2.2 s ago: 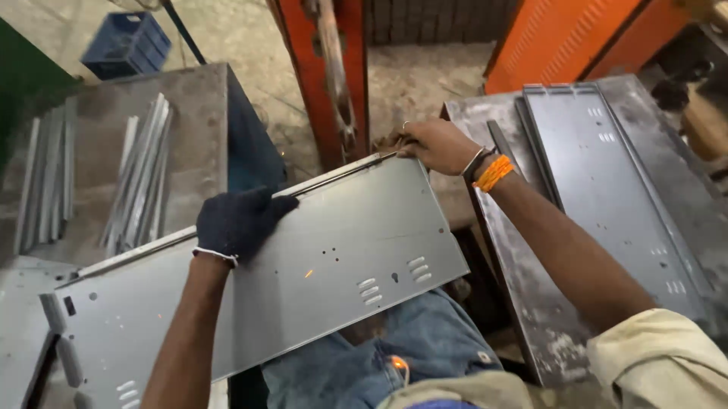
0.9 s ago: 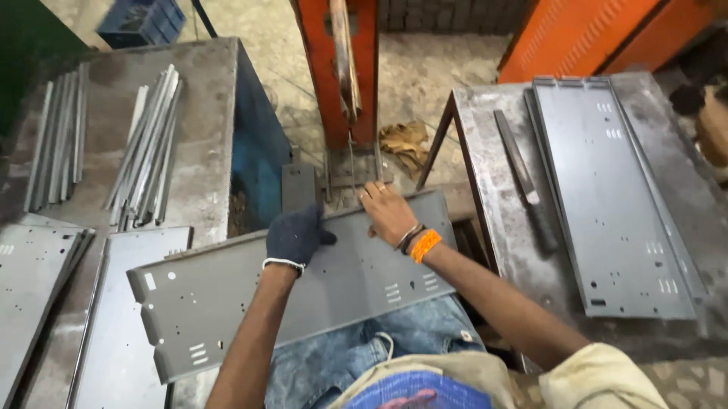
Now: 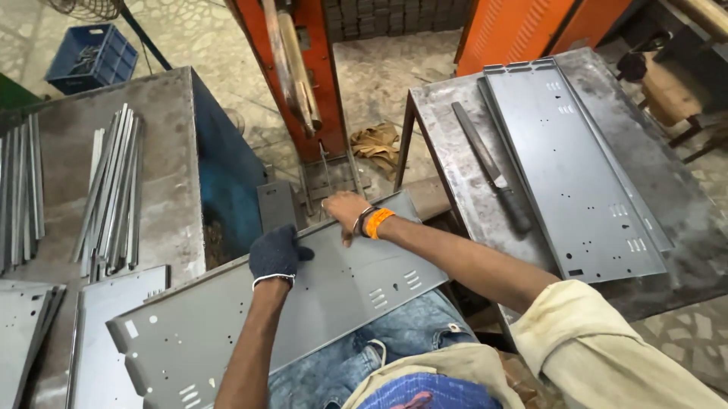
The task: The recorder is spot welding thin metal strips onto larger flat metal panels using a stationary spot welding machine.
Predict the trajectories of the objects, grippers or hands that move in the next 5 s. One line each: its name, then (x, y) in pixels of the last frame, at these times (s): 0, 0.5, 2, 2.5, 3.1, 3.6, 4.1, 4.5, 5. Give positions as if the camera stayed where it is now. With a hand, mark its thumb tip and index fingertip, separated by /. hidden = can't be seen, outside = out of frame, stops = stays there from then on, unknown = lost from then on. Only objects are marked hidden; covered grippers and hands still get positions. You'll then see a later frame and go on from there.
grey vented metal panel: (290, 304) (289, 306) (252, 315) (236, 320) (269, 307) (271, 309) (213, 330) outside (185, 238)
long metal guide bar with grip: (273, 248) (272, 248) (273, 248) (250, 245) (259, 256) (238, 292) (245, 251) (236, 241) (285, 235)
left hand: (312, 249)/(294, 241) (308, 253)/(295, 243) (194, 321)/(161, 292) (195, 300)/(177, 307) (192, 296)/(177, 305) (203, 289)/(186, 299) (152, 347)/(142, 366) outside (234, 244)/(243, 236)
right hand: (350, 242)/(332, 211) (350, 238)/(334, 214) (217, 296)/(200, 284) (177, 297)/(191, 270) (261, 264)/(266, 247) (247, 290)/(241, 292) (238, 264)/(249, 252) (226, 254)/(243, 243) (272, 247)/(282, 233)

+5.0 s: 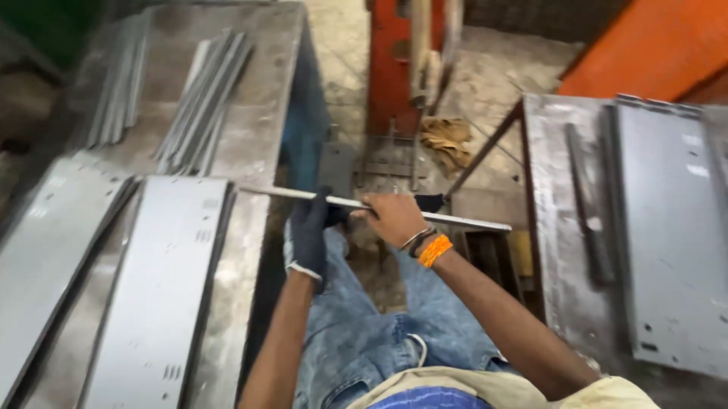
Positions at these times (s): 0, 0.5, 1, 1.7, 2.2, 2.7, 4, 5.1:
long metal guide bar with grip: (373, 208) (659, 255) (688, 277) (656, 185) (584, 120) (549, 225) hidden (537, 78)
grey vented metal panel: (677, 233) (677, 233) (688, 234) (576, 187) (473, 167) (452, 146) (462, 128) (435, 127)
left hand: (323, 199)/(332, 193) (532, 217)/(535, 219) (581, 248)/(582, 251) (536, 215)/(535, 193) (435, 201)/(425, 178) (386, 173)/(387, 155) (399, 157)/(396, 124) (343, 49)/(345, 39)
right hand: (358, 215)/(370, 205) (633, 237)/(643, 241) (648, 252)/(657, 244) (645, 218)/(647, 203) (539, 175)/(544, 152) (541, 238)/(529, 231) (470, 235)/(473, 238) (526, 81)/(538, 76)

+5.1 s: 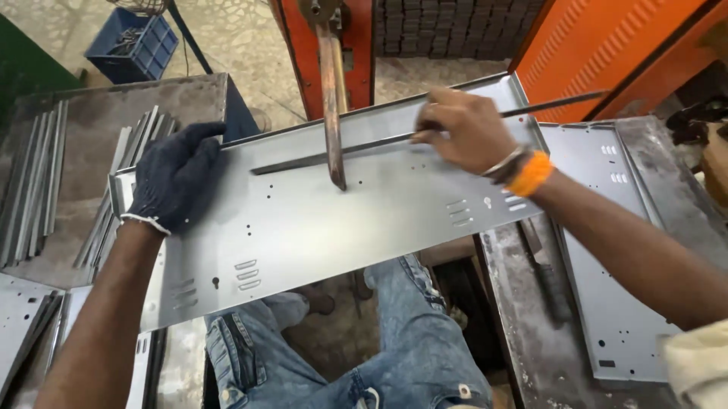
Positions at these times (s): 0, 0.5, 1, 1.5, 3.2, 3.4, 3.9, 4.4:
long metal guide bar with grip: (427, 134) (361, 122) (382, 123) (378, 111) (404, 113) (399, 111) (387, 114) (386, 115)
grey vented metal panel: (336, 199) (345, 200) (365, 197) (362, 185) (381, 184) (375, 180) (364, 180) (367, 185)
left hand: (214, 143)/(220, 129) (199, 130)/(219, 120) (173, 181)/(129, 145) (155, 194)/(144, 179) (183, 232)/(178, 230) (187, 236)/(186, 239) (149, 233)/(151, 238) (172, 245)/(161, 246)
right hand: (417, 138)/(428, 131) (355, 130)/(368, 110) (366, 123)/(368, 119) (367, 116)/(382, 114) (452, 119)/(476, 114) (416, 133)/(441, 128) (399, 127)/(415, 120) (400, 130)/(414, 122)

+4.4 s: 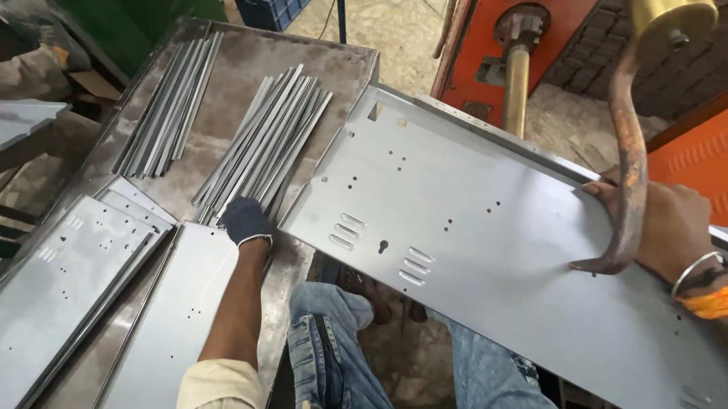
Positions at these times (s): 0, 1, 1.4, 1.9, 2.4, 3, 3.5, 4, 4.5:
long metal guide bar with grip: (574, 170) (533, 168) (559, 162) (595, 187) (584, 186) (567, 180) (570, 180) (563, 185) (565, 244)
grey vented metal panel: (512, 239) (501, 257) (540, 265) (539, 270) (529, 276) (528, 270) (530, 270) (516, 275) (511, 336)
thin metal strip: (279, 153) (413, 164) (521, 172) (592, 194) (580, 193) (565, 187) (568, 189) (561, 190) (562, 250)
right hand: (591, 197)/(609, 192) (530, 173)/(543, 142) (552, 163)/(560, 154) (585, 181)/(579, 175) (603, 193)/(594, 181) (595, 186)/(589, 173) (586, 182)/(589, 177) (610, 198)/(622, 199) (628, 264)/(633, 254)

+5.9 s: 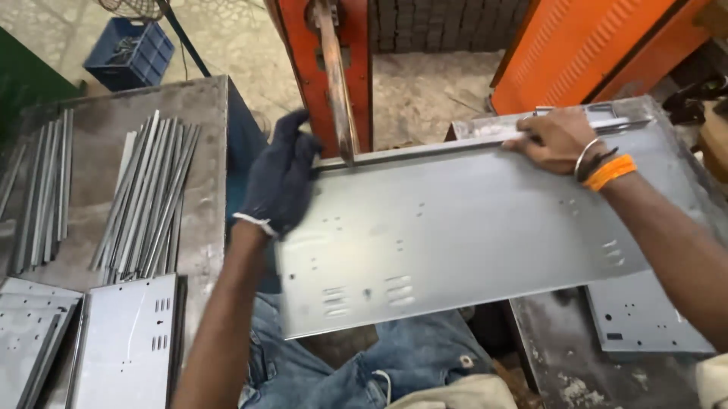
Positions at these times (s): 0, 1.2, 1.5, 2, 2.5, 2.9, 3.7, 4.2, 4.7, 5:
long metal guide bar with grip: (466, 145) (338, 160) (275, 196) (258, 189) (215, 216) (229, 240) (327, 256) (462, 230) (368, 259) (364, 278)
grey vented metal panel: (472, 222) (342, 246) (297, 268) (280, 278) (221, 290) (252, 331) (276, 361) (228, 371) outside outside
thin metal strip: (466, 151) (338, 166) (275, 201) (258, 195) (215, 222) (228, 246) (273, 281) hidden hidden hidden
left hand: (310, 148)/(307, 120) (209, 194)/(191, 171) (329, 185)/(313, 180) (322, 186)/(290, 194) (263, 213)/(231, 224) (283, 234)/(247, 244) (301, 290)/(285, 263) (219, 304)/(216, 304) outside (171, 349)/(163, 341)
right hand: (504, 143)/(525, 134) (424, 144)/(440, 143) (398, 160)/(415, 161) (388, 165)/(408, 163) (402, 173)/(395, 169) (401, 166)/(403, 165) (347, 258)/(341, 230) (478, 240)/(490, 229) (403, 265)/(408, 256) (398, 280)/(405, 272)

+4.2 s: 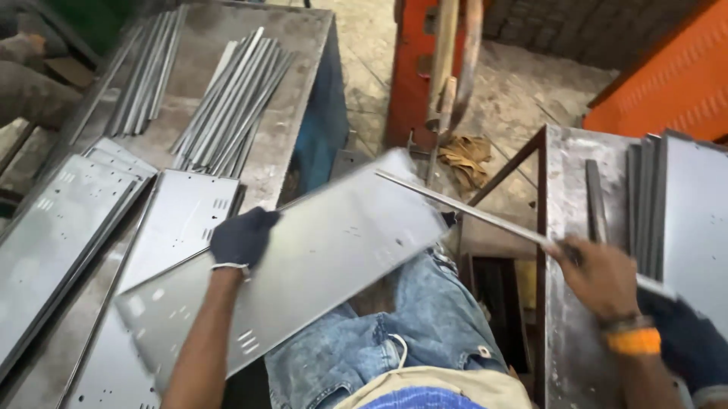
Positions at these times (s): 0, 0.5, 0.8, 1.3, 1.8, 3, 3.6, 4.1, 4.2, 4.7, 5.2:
long metal guide bar with grip: (529, 235) (425, 229) (414, 246) (484, 239) (559, 257) outside (600, 138) (691, 209) (715, 215) (519, 110) (514, 110)
grey vented metal panel: (290, 273) (162, 299) (183, 277) (249, 224) stops
grey vented metal panel: (696, 233) (696, 233) (696, 233) (696, 233) (696, 233) outside (639, 181) (489, 161) (490, 164) (507, 160) (465, 167)
left hand: (274, 219)/(269, 219) (99, 298)/(83, 300) (219, 243)/(213, 234) (387, 202)/(387, 188) (543, 262)/(550, 254) (629, 304)/(628, 286) (455, 197)/(457, 175) (370, 98)/(351, 79) (378, 91)/(367, 55) (379, 101)/(383, 64) (280, 17)/(286, 9)
right hand: (545, 250)/(559, 244) (460, 246)/(466, 241) (448, 258)/(455, 254) (523, 267)/(532, 271) (575, 292)/(586, 298) outside (566, 201)/(577, 182) outside outside (560, 121)/(579, 111) (575, 129)/(564, 113)

